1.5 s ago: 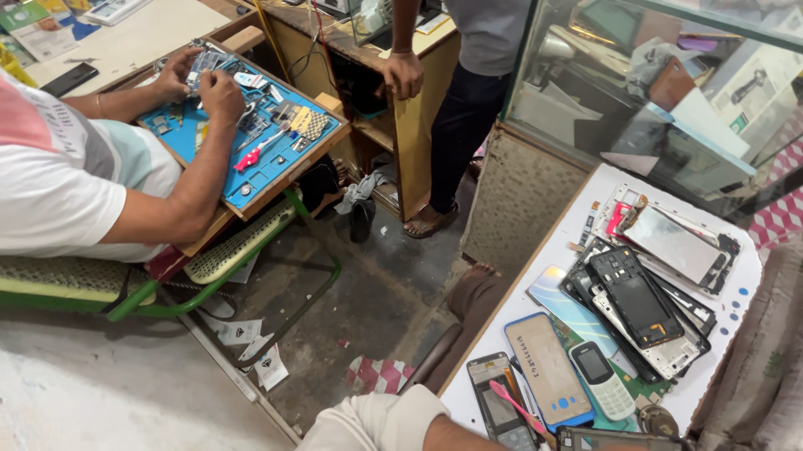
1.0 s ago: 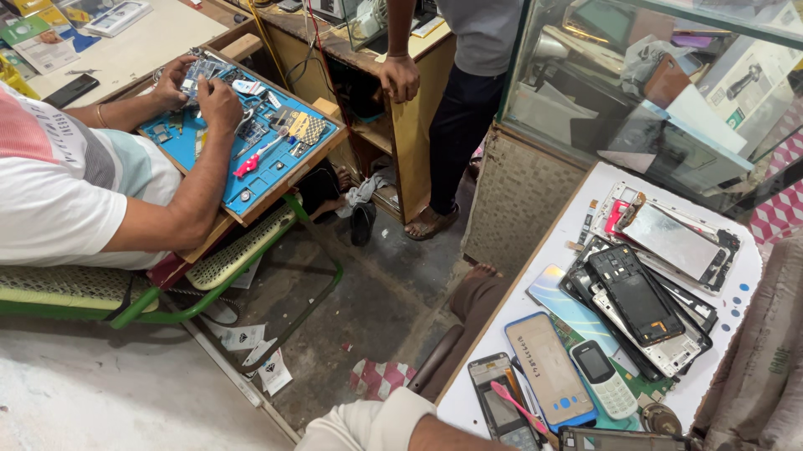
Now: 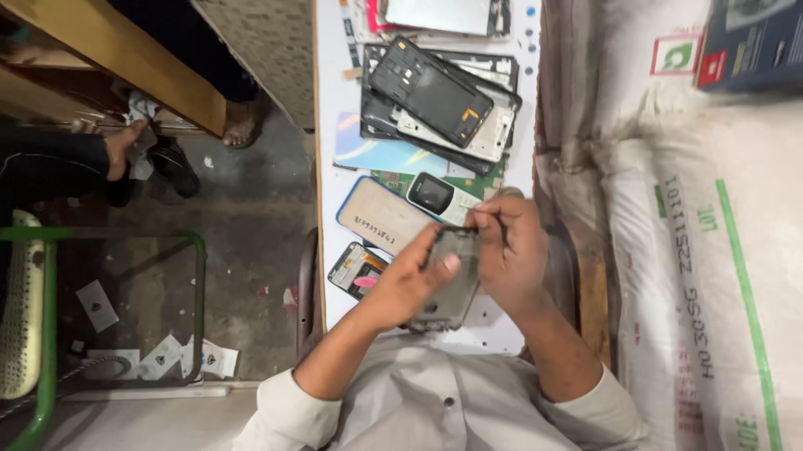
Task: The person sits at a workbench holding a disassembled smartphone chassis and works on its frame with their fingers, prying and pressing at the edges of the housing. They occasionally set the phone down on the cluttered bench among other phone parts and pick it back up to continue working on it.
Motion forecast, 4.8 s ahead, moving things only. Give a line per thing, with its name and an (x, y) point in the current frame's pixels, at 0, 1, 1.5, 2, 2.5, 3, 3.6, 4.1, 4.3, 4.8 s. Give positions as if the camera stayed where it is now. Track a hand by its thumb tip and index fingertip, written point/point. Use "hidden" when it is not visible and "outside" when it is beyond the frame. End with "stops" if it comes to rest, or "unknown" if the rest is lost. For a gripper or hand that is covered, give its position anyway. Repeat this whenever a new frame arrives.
grey smartphone chassis with black rim: (449, 278) (447, 242) (457, 241) (458, 242) (462, 246) (462, 249) (458, 242) (450, 242) stops
small flat metal blade: hidden hidden hidden hidden hidden hidden (502, 228) (503, 231) (504, 232) (466, 251)
left hand: (457, 262)/(463, 232) (406, 219)/(468, 201) (427, 229)/(471, 199) (436, 236)/(473, 204) (448, 248)/(467, 201) (454, 256)/(459, 198) (433, 244)/(451, 193) (412, 241)/(446, 194) (408, 241)/(442, 191) (415, 237)/(449, 200)
right hand: (490, 215)/(497, 207) (487, 235)/(491, 230) (487, 231)/(487, 219) (487, 236)/(484, 219) (489, 239)/(485, 223) (490, 239)/(483, 224) (520, 241)/(509, 226) (521, 246)/(512, 229) (522, 246)/(515, 230) (486, 255)/(480, 247)

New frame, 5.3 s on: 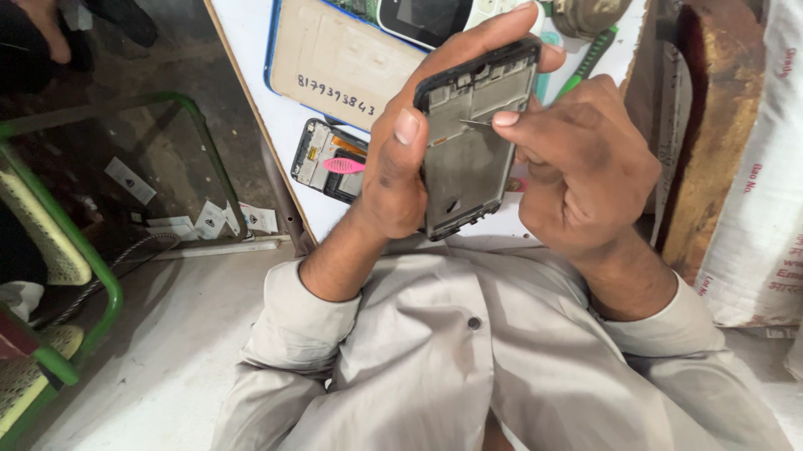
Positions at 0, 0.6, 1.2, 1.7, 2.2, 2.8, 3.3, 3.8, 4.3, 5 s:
grey smartphone chassis with black rim: (469, 140) (476, 149) (479, 152) (476, 150) (475, 151) (477, 148) (477, 147) (477, 148) (484, 137) (483, 88)
small flat metal blade: (481, 123) (501, 115) (510, 119) (506, 119) (500, 125) (502, 120) (507, 118) (505, 124) (542, 65) outside
left hand: (406, 120)/(504, 27) (422, 88)/(523, 52) (430, 91)/(525, 59) (434, 87)/(529, 68) (437, 79)/(526, 79) (442, 74)/(529, 79) (439, 76)/(533, 84) (441, 82)/(535, 69) (480, 84)/(501, 60) outside
right hand: (521, 131)/(510, 116) (532, 110)/(529, 103) (545, 113)/(540, 114) (541, 111)/(535, 110) (535, 111)/(533, 114) (538, 109)/(532, 110) (550, 107)/(540, 110) (540, 116)/(538, 114) (542, 97)/(536, 96) (573, 22)/outside

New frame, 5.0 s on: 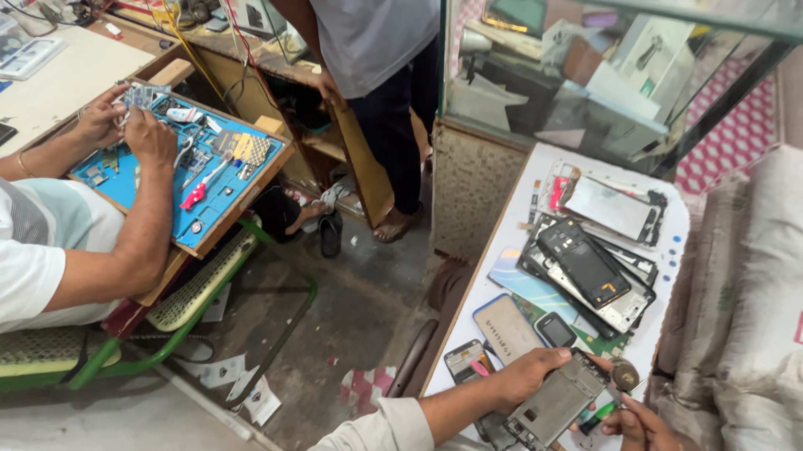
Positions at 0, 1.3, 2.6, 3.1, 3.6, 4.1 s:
grey smartphone chassis with black rim: (558, 398) (563, 392) (558, 386) stops
small flat metal blade: (615, 393) (628, 380) (624, 375) (623, 372) stops
left hand: (571, 349)/(600, 370) (574, 335)/(611, 354) (569, 325)/(609, 345) stops
right hand: (607, 402)/(606, 361) (640, 371)/(641, 357) (636, 372)/(637, 360) stops

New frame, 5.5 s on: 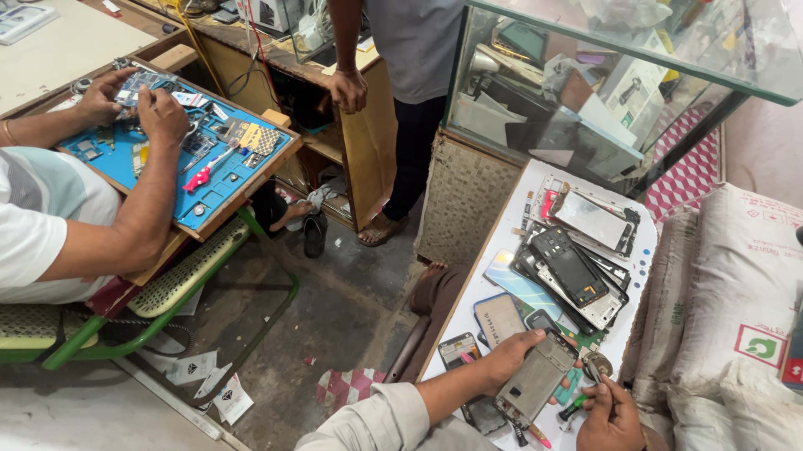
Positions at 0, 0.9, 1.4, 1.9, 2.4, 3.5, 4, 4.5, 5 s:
left hand: (548, 326)/(579, 345) (544, 330)/(574, 349) (544, 334)/(571, 352) (539, 335)/(566, 351) stops
right hand: (603, 374)/(605, 364) (598, 386)/(601, 377) stops

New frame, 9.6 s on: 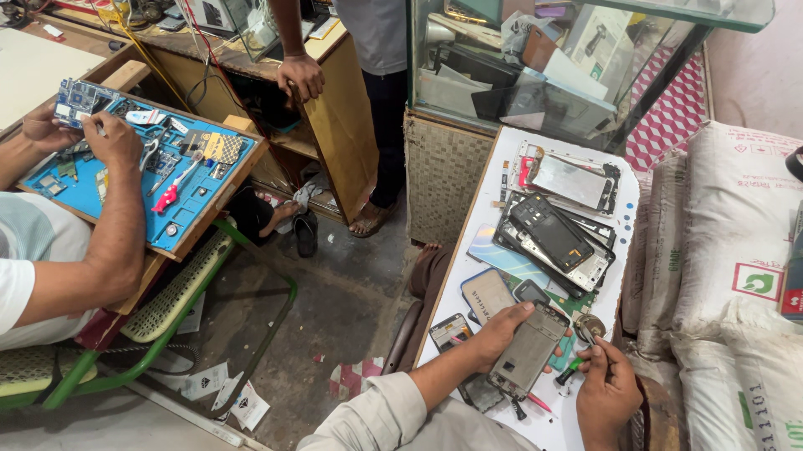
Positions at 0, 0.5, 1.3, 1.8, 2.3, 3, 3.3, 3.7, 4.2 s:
small flat metal blade: (586, 335) (587, 334) (586, 333) (586, 335) (586, 334) (586, 334) (587, 335) (600, 340) (571, 383)
left hand: (530, 301)/(554, 319) (531, 300)/(558, 320) (531, 301)/(557, 319) (531, 301)/(556, 318) (531, 301)/(556, 319) (533, 301)/(557, 319) (533, 300)/(558, 320) (530, 302)/(556, 318) (524, 317)/(553, 327)
right hand: (595, 350)/(597, 339) (593, 349)/(596, 338) (594, 349)/(596, 338) (595, 349)/(596, 338) (595, 350)/(597, 339) (595, 350)/(596, 340) (594, 349)/(596, 339) (604, 354)/(606, 342) (581, 382)/(587, 378)

